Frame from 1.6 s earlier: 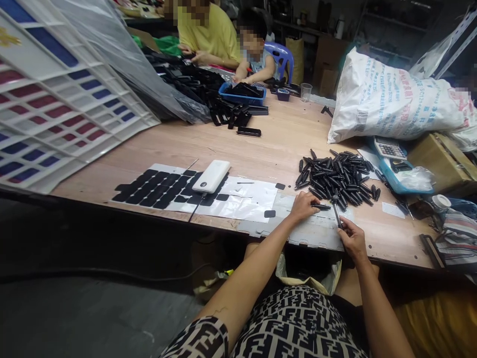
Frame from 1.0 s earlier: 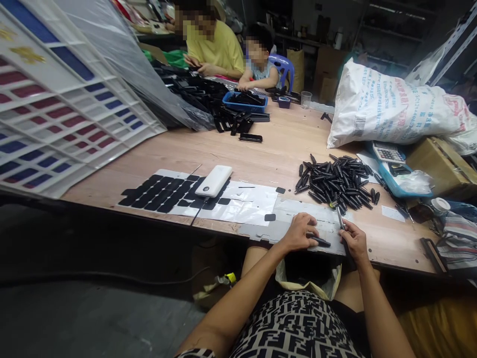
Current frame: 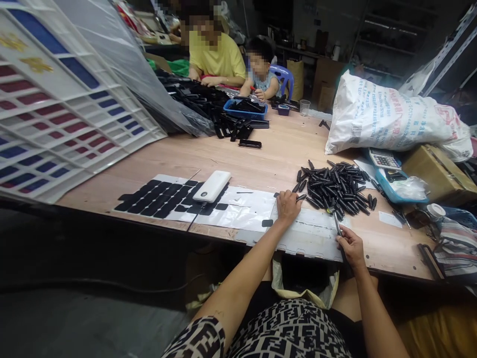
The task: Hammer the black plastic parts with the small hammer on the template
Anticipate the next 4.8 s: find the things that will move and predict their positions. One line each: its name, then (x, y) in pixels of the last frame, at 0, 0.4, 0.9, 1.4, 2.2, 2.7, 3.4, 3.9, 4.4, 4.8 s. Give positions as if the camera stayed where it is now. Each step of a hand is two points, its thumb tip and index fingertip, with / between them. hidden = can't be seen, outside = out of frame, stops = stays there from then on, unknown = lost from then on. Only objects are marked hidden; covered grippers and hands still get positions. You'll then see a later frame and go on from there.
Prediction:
small hammer: (339, 230) (338, 230) (337, 233) (334, 236) (328, 237) (335, 232) stops
black plastic part: (300, 198) (315, 215) (316, 221) (316, 220) (313, 219) (316, 222) hidden hidden hidden hidden
black plastic part: hidden (292, 176) (292, 176) (292, 176) (292, 176) (292, 176) (292, 176) (291, 172) (321, 218) (319, 219)
left hand: (300, 200)/(299, 199) (314, 218)/(312, 217) (315, 222)/(314, 219) (315, 222)/(314, 219) (315, 222)/(314, 219) (317, 224)/(314, 223) (313, 224)/(312, 219) (291, 174)/(289, 175) (316, 223)/(317, 220) (316, 221)/(316, 217)
right hand: (337, 236)/(337, 226) (337, 236)/(336, 226) (336, 239)/(335, 227) (333, 245)/(332, 232) (328, 245)/(326, 232) (335, 239)/(334, 228) stops

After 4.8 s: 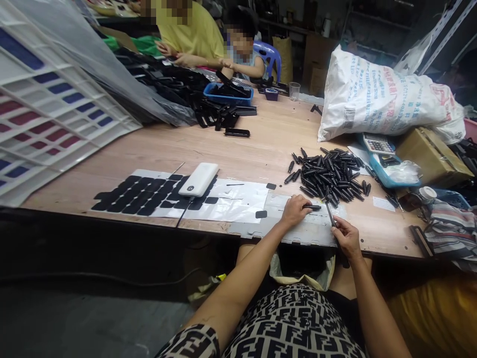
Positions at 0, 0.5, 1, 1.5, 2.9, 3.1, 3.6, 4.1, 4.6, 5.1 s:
black plastic part: (313, 207) (312, 207) (312, 207) (314, 223) hidden hidden hidden hidden hidden hidden
black plastic part: (289, 178) (289, 178) (289, 178) (289, 178) (317, 208) (317, 207) (316, 206) (312, 205) (318, 210) hidden
left hand: (311, 209)/(312, 206) (311, 209)/(312, 206) (311, 209)/(312, 206) (313, 225)/(314, 221) (312, 211)/(313, 207) (312, 209)/(313, 206) (313, 208)/(314, 205) (313, 208)/(315, 205) (314, 212)/(315, 209) (317, 251)/(317, 241)

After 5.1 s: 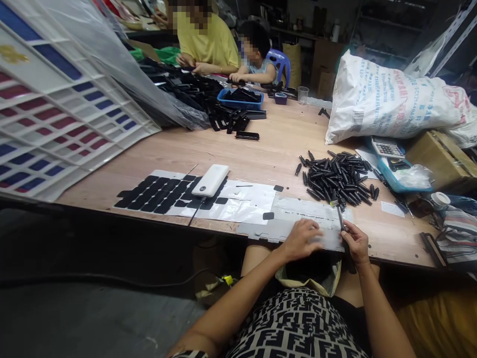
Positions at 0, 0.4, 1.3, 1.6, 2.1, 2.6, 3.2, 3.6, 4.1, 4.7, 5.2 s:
small hammer: (342, 224) (340, 225) (339, 225) (336, 223) (337, 221) (341, 223) (340, 220) (342, 222) (341, 223) (338, 223) (332, 225)
black plastic part: (314, 195) (314, 196) (321, 207) (320, 207) (321, 206) (324, 240) hidden hidden hidden hidden hidden
black plastic part: (298, 169) (298, 169) (298, 169) (298, 169) (298, 169) (298, 169) (298, 167) (298, 169) (321, 209) (321, 209) (317, 208)
left hand: (323, 256)/(323, 245) (313, 198)/(314, 194) (319, 208)/(321, 206) (319, 207)/(322, 205) (319, 207)/(321, 205) (322, 241)/(324, 238) (298, 170)/(298, 171) (296, 171)/(295, 171) (318, 212)/(319, 209) stops
right hand: (343, 231)/(342, 221) (341, 232)/(339, 221) (338, 232)/(337, 221) (337, 231)/(335, 221) (336, 229)/(336, 219) (341, 227)/(340, 218) (341, 228)/(339, 218) (342, 228)/(340, 218) (341, 229)/(340, 219) (340, 234)/(338, 222) (334, 234)/(331, 223)

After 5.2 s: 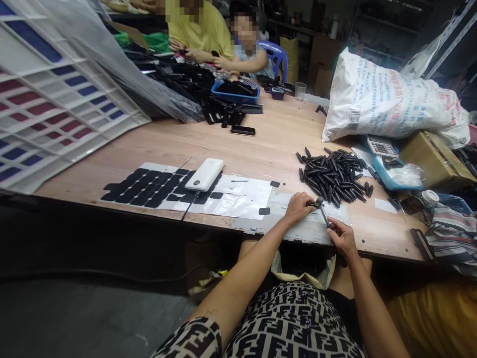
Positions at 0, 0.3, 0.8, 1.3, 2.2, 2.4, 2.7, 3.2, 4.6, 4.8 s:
black plastic part: (313, 204) (316, 206) (315, 250) hidden hidden hidden hidden hidden hidden hidden
black plastic part: (301, 174) (301, 174) (301, 174) (301, 174) (298, 165) (291, 162) (315, 200) (317, 205) (319, 206) (317, 216)
left hand: (315, 208)/(315, 204) (315, 207)/(315, 204) (312, 252)/(315, 248) (306, 197)/(309, 197) (295, 166)/(297, 166) (291, 164)/(291, 162) (312, 202)/(315, 199) (315, 207)/(316, 203) (316, 207)/(317, 205) (316, 218)/(316, 215)

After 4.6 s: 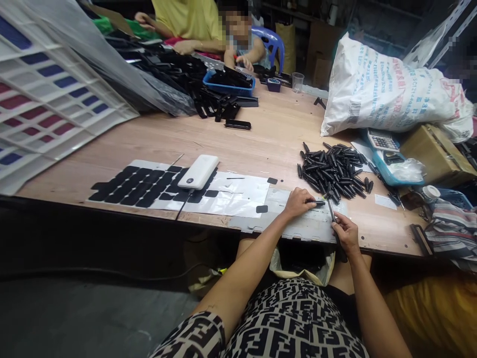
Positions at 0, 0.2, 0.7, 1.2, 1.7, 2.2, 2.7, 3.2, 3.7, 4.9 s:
black plastic part: (317, 203) (316, 213) hidden hidden hidden hidden hidden hidden hidden hidden
black plastic part: hidden hidden hidden (310, 179) (316, 204) (316, 202) (315, 202) (316, 203) (317, 239) hidden
black plastic part: hidden hidden hidden hidden (295, 171) (295, 171) (295, 171) (295, 171) (295, 171) (303, 192)
left hand: (315, 204)/(316, 202) (314, 215)/(315, 212) (313, 217)/(316, 209) (309, 182)/(313, 179) (315, 208)/(317, 201) (315, 204)/(316, 202) (315, 203)/(317, 202) (315, 204)/(315, 203) (314, 242)/(316, 237) (307, 195)/(306, 193)

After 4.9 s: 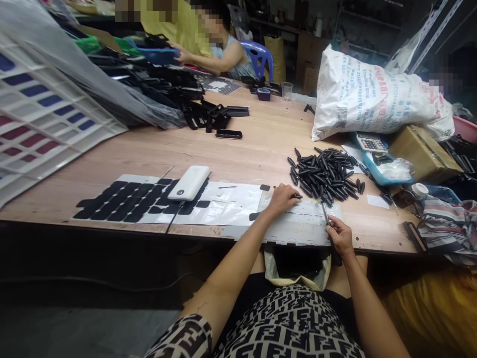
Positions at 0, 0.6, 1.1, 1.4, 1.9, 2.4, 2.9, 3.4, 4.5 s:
small hammer: (326, 219) (326, 219) (325, 220) (322, 218) (317, 219) (325, 218) stops
black plastic part: (295, 196) (306, 205) (307, 204) (306, 204) (303, 203) (305, 199) (308, 209) hidden hidden
left hand: (300, 199)/(300, 197) (304, 208)/(306, 204) (307, 207)/(307, 204) (307, 205)/(308, 203) (307, 205)/(309, 202) (302, 194)/(299, 205) (306, 203)/(305, 212) (306, 198)/(310, 196) (306, 204)/(305, 202)
right hand: (327, 227)/(326, 217) (327, 227)/(326, 217) (325, 228)/(324, 218) (323, 229)/(322, 218) (318, 227)/(316, 217) (325, 225)/(325, 216) stops

